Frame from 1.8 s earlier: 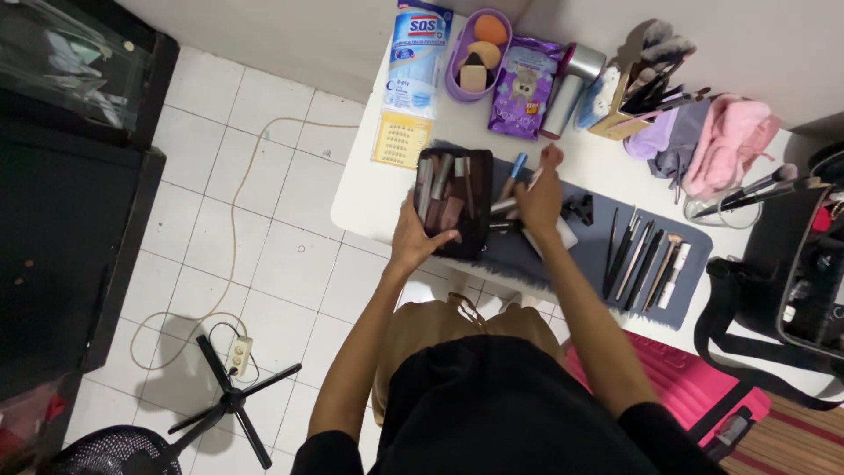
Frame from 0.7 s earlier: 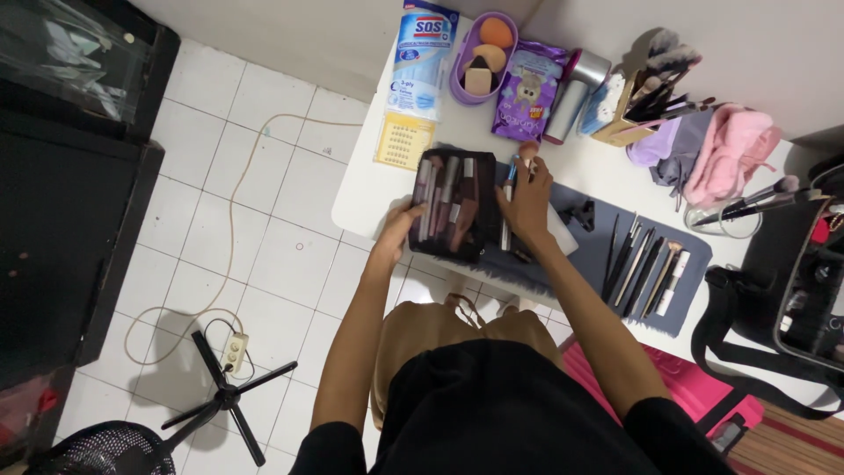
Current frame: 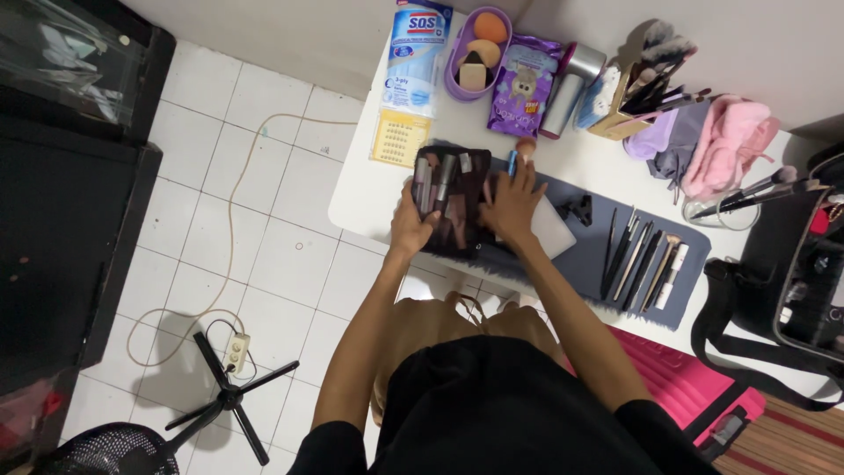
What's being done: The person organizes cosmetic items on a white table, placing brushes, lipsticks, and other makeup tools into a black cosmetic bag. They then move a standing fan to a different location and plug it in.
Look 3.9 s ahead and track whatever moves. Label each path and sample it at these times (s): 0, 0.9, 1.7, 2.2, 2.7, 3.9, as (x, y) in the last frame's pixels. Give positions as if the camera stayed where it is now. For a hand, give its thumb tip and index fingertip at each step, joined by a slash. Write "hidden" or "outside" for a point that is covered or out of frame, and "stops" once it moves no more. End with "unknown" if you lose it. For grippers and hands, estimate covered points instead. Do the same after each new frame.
pink blush brush: (525, 161) (531, 162) (531, 167) (541, 169) (522, 182) (522, 182)
left hand: (439, 215)/(409, 178) (429, 204)/(417, 188) (439, 212)/(408, 181) (431, 206)/(426, 201) (407, 211)/(400, 205) (472, 214)/(423, 166)
right hand: (483, 200)/(497, 172) (486, 198)/(503, 168) (473, 209)/(496, 167) (487, 202)/(500, 182) (576, 200)/(576, 191) (605, 227)/(604, 218)

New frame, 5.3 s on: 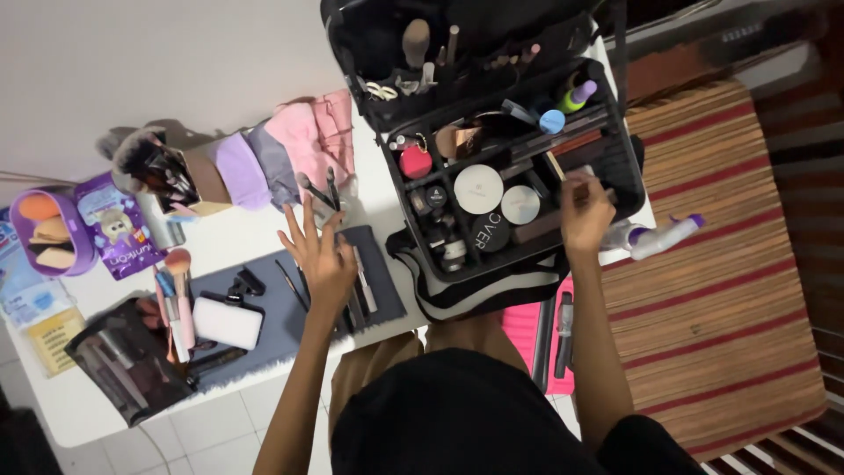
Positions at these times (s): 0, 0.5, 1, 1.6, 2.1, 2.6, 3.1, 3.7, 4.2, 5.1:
white rectangular case: (227, 323) (227, 323) (227, 323) (227, 323) (227, 323) (227, 323) (227, 323) (280, 282) (299, 207) (275, 190)
black hair clips: (243, 285) (243, 285) (243, 285) (243, 285) (243, 285) (243, 285) (243, 285) (290, 254) (328, 214) (281, 225)
orange-brown tube with black cap: hidden hidden hidden hidden (448, 67) (300, 302) (308, 293) stops
left hand: (340, 244)/(342, 217) (356, 246)/(365, 225) (357, 249)/(366, 227) (351, 252)/(361, 233) (338, 265)/(343, 247) (209, 334)/(209, 315) (150, 368)/(157, 351) (145, 382)/(147, 364) (165, 372)/(165, 354) (218, 395)/(211, 379)
right hand: (568, 179)/(571, 175) (489, 195)/(490, 183) (457, 158)/(472, 138) (476, 98)/(475, 81) (482, 66)/(482, 63) (299, 269)/(299, 265) (293, 270)/(295, 259) (298, 256)/(287, 252) (318, 223)/(325, 207) (274, 232)/(279, 209)

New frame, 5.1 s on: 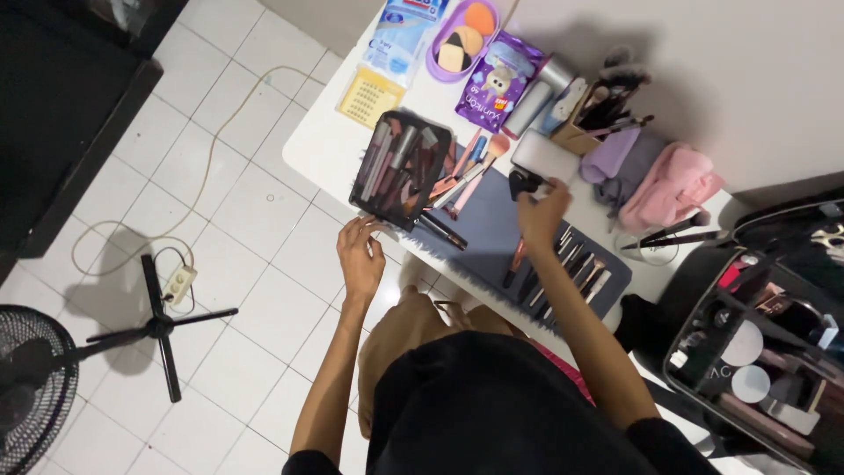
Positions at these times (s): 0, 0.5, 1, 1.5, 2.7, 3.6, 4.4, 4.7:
black mesh cosmetic bag: (401, 169) (394, 161) (386, 160) (384, 162) (385, 158) stops
peach cosmetic tube: (444, 186) (441, 187) (458, 173) (477, 230) (444, 205) stops
black mascara tube: (443, 231) (443, 231) (443, 231) (443, 231) (435, 195) (446, 145) (439, 155) (439, 155)
left hand: (372, 242)/(381, 227) (403, 229)/(423, 206) (386, 208)/(406, 197) (384, 204)/(399, 196) (338, 166)/(334, 170) (339, 166)/(335, 172) (347, 154)/(350, 151) (350, 156)/(353, 156)
right hand: (522, 187)/(546, 178) (433, 197)/(430, 186) (467, 186)/(474, 185) (482, 225)/(499, 230) (442, 210)/(454, 200) (424, 172)/(429, 163) (400, 175)/(399, 174) (403, 158)/(406, 167)

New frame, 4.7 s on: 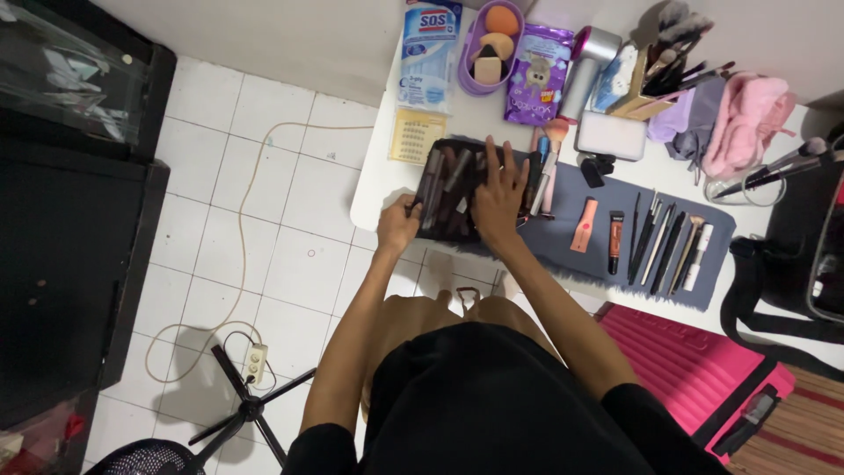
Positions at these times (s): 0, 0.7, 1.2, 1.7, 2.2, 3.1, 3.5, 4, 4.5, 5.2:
peach cosmetic tube: hidden hidden hidden (552, 204) (607, 236) stops
metal eyelash curler: (512, 234) (512, 234) (512, 234) (512, 234) (512, 234) (509, 236) (510, 239) (532, 252) hidden hidden
left hand: (419, 205)/(419, 203) (417, 206)/(417, 203) (416, 207)/(417, 204) (417, 207)/(413, 204) (417, 210)/(413, 206) (415, 211)/(411, 208) (415, 209)/(410, 203) (492, 225)/(500, 215) (480, 228)/(477, 217) (468, 223)/(465, 216)
right hand: (480, 190)/(485, 198) (481, 185)/(482, 172) (477, 196)/(485, 193) (569, 215)/(570, 215) (598, 249)/(606, 256) (500, 234)/(500, 222) (503, 240)/(507, 235) (529, 262)/(523, 251) (490, 229)/(483, 215) (468, 187)/(474, 188)

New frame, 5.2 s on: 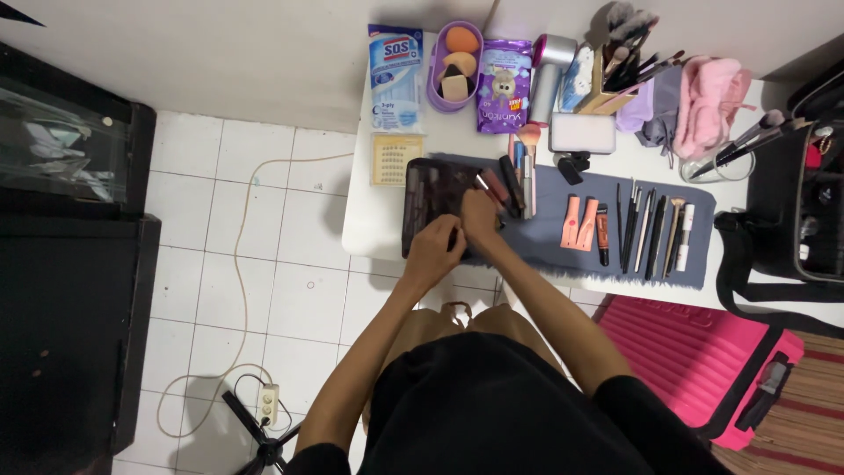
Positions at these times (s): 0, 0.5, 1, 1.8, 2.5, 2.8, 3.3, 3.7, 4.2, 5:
dark red lip gloss: hidden hidden (503, 187) (505, 192) (506, 196) (570, 198) (553, 207) (558, 198) hidden hidden
black mascara tube: (510, 182) (510, 182) (510, 182) (510, 182) (510, 182) (510, 182) (510, 182) (510, 182) (520, 184) (557, 212)
left hand: (461, 232)/(457, 225) (452, 224)/(449, 221) (468, 234)/(467, 228) (462, 249)/(472, 229) stops
right hand: (457, 197)/(463, 198) (445, 202)/(456, 204) (561, 222)/(558, 228) (482, 207)/(484, 194) (517, 203)/(520, 204) (579, 216)/(588, 224) (541, 227)/(560, 229) (542, 207)/(555, 209) (516, 198)/(532, 175) (546, 229)/(556, 232)

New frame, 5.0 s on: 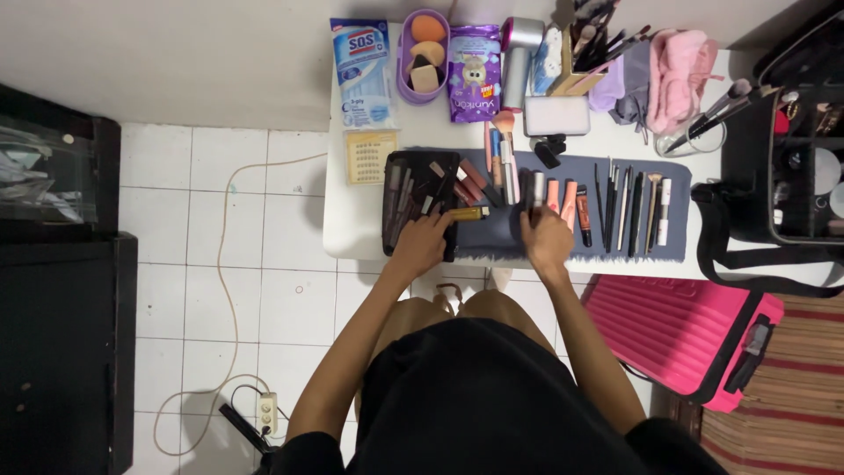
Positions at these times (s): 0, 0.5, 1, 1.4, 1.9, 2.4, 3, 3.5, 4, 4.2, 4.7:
pink blush brush: (510, 156) (510, 156) (510, 156) (510, 156) (503, 152) (513, 156) (517, 206) (482, 194) (478, 199) (482, 199) (497, 204)
blue-capped cosmetic tube: (496, 150) (496, 150) (496, 150) (496, 150) (493, 147) (500, 150) (506, 199) (509, 184) stops
right hand: (522, 213)/(532, 216) (514, 208)/(537, 205) (520, 206)/(543, 192) (522, 179)/(532, 169) (486, 160)/(512, 144) (493, 156)/(517, 149) (501, 198)/(517, 191) (457, 218)/(487, 175) (460, 212)/(478, 177) (463, 209)/(476, 190) (480, 201)/(491, 200)

